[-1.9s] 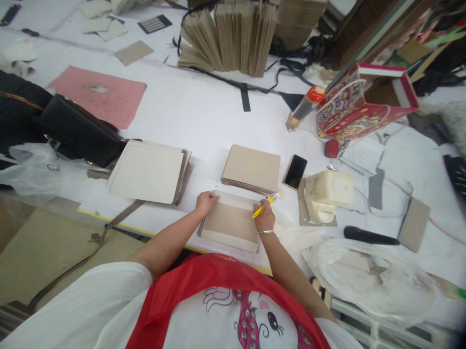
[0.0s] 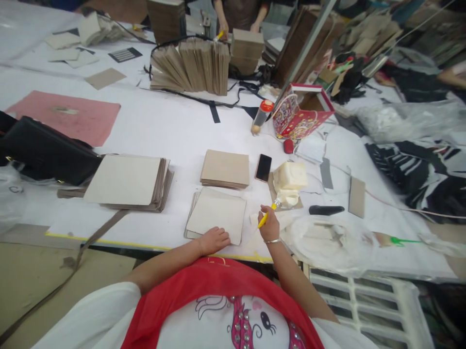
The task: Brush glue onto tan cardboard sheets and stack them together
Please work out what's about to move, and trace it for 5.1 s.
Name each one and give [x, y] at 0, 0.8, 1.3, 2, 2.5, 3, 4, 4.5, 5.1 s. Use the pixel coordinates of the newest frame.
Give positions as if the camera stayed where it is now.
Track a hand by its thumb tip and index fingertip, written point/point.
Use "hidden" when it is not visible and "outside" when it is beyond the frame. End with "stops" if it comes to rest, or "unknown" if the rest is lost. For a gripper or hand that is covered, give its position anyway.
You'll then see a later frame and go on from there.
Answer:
yellow glue brush: [267, 216] [259, 168] [222, 152] [252, 174] [275, 201] [254, 207] [247, 214] stops
off-white panel: [217, 214] [218, 216] [218, 228] stops
tan cardboard sheet: [226, 167] [226, 167] [226, 167] [226, 167] [228, 165] [217, 187] [217, 211] stops
left hand: [225, 243]/[225, 244] [221, 229]/[223, 210] [231, 192]/[232, 176] [230, 181]/[233, 174] [227, 178]/[227, 180] [210, 201]/[208, 195] [193, 217]/[192, 224] [195, 218]/[191, 225] [194, 215]/[192, 219]
right hand: [261, 214]/[263, 207] [257, 162]/[250, 167] [215, 149]/[216, 154] [249, 173]/[248, 170] [267, 199]/[266, 190] [244, 205]/[249, 203] [241, 216]/[242, 215] stops

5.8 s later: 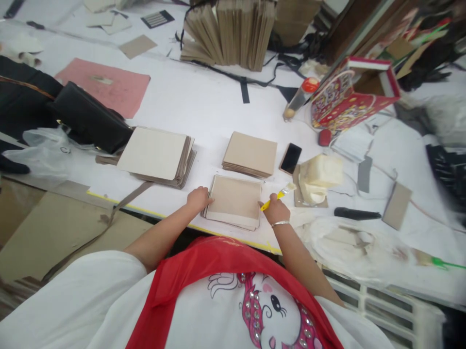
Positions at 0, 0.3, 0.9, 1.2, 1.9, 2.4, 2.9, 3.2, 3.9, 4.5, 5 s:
yellow glue brush: [275, 199] [278, 189] [274, 191] [272, 192] [272, 194] [272, 204] [285, 205] [265, 199] [258, 184] stops
thin white strip: hidden hidden hidden hidden hidden [258, 203] [247, 198] [256, 201] [235, 182] stops
left hand: [213, 201]/[207, 198] [236, 213]/[240, 202] [233, 214]/[238, 203] [233, 214]/[238, 203] [239, 215]/[241, 204] [258, 198]/[256, 197] [233, 190]/[231, 193] [252, 199]/[253, 202] [219, 181]/[218, 186] stops
right hand: [261, 204]/[270, 201] [276, 185]/[272, 185] unknown

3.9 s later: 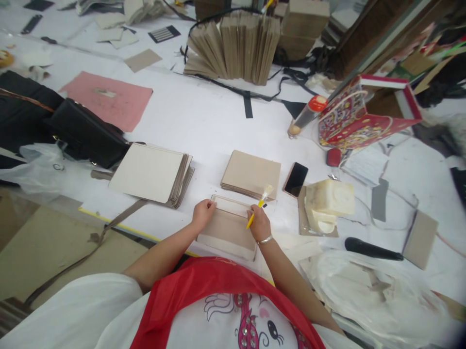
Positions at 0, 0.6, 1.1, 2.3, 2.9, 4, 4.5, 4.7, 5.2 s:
yellow glue brush: [258, 209] [258, 206] [259, 208] [265, 233] [327, 257] hidden [343, 254] [358, 268] [378, 265]
off-white panel: [147, 174] [147, 174] [147, 174] [145, 173] [228, 231] [232, 234] stops
left hand: [215, 204]/[214, 209] [214, 202]/[213, 207] [215, 203]/[213, 208] [163, 204]/[157, 189] [239, 269]/[245, 265] unknown
right hand: [250, 212]/[250, 208] [250, 209]/[251, 204] [254, 211]/[254, 207] [255, 236]/[256, 229] [335, 255]/[322, 241] unknown

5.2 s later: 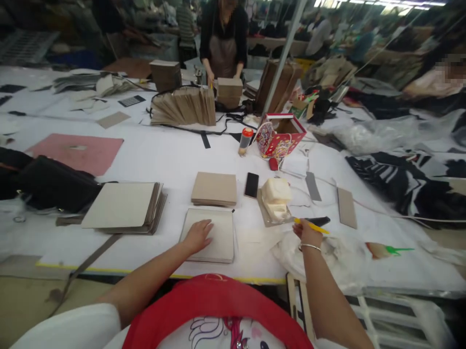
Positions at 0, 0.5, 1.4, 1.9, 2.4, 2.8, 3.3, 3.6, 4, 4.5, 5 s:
yellow glue brush: [307, 225] [252, 196] [225, 171] [246, 191] [259, 204] [237, 211] [250, 230] [239, 240] [235, 237] stops
tan cardboard sheet: [215, 187] [215, 187] [215, 187] [215, 187] [217, 179] [205, 189] [215, 220] [208, 236] [207, 233] stops
left hand: [210, 238]/[213, 225] [213, 228]/[216, 212] [213, 211]/[216, 198] [216, 198]/[219, 192] [207, 193]/[209, 193] [201, 203]/[199, 199] [183, 221]/[185, 223] [180, 241]/[179, 249] [181, 239]/[178, 247] stops
right hand: [299, 217]/[301, 220] [248, 192]/[248, 193] [222, 169]/[222, 171] [241, 189]/[241, 191] [253, 200]/[252, 198] [229, 206]/[234, 206] [240, 228]/[244, 227] [231, 240]/[234, 241] [228, 236]/[231, 236] stops

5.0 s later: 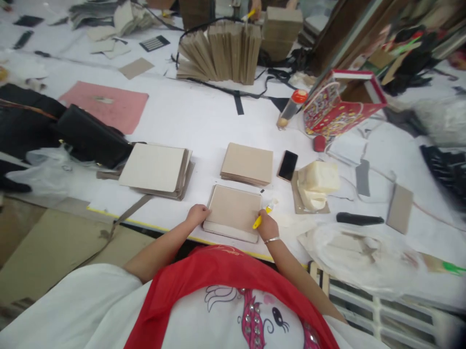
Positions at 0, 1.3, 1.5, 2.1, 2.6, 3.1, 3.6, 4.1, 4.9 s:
yellow glue brush: [261, 217] [293, 213] [277, 226] [281, 231] [268, 219] [265, 201] [261, 197] [260, 197] [249, 204]
thin white strip: hidden hidden hidden [299, 232] [273, 219] [240, 189] [236, 183] [241, 185] [232, 195]
left hand: [210, 213]/[206, 218] [223, 221]/[228, 215] [224, 221]/[228, 215] [249, 220]/[244, 216] [242, 210]/[240, 211] [218, 193]/[216, 190] [218, 192]/[213, 185] [219, 192]/[214, 185] [216, 203]/[218, 193]
right hand: [257, 219]/[257, 216] [287, 211]/[286, 205] [275, 224]/[273, 219] [276, 225]/[273, 220] [257, 220]/[261, 212] [256, 201]/[261, 197] [254, 198]/[258, 194] [255, 198]/[258, 194] [249, 208]/[245, 201]

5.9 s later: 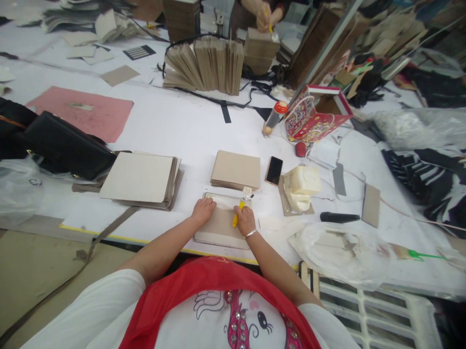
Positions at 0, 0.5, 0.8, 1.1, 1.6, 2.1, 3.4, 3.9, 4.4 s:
yellow glue brush: [240, 209] [275, 223] [291, 233] [281, 216] [224, 221] [257, 232] [256, 152] [266, 192] [272, 207]
off-white panel: [137, 177] [137, 177] [137, 177] [138, 176] [187, 212] [226, 222] stops
thin white strip: [227, 205] [255, 217] [275, 226] [263, 221] hidden hidden hidden hidden hidden
left hand: [214, 207]/[213, 208] [214, 214]/[215, 205] [200, 208]/[199, 198] [154, 201]/[149, 186] [202, 241]/[207, 237] [205, 244]/[212, 229] [240, 190]/[243, 179] [242, 180]/[242, 178] [234, 185]/[232, 183]
right hand: [238, 213]/[234, 209] [272, 228]/[269, 222] [289, 235]/[288, 227] [273, 219]/[275, 214] [216, 223]/[220, 218] [250, 233]/[253, 228] [255, 147]/[252, 154] [262, 191]/[259, 186] [266, 204]/[265, 203]

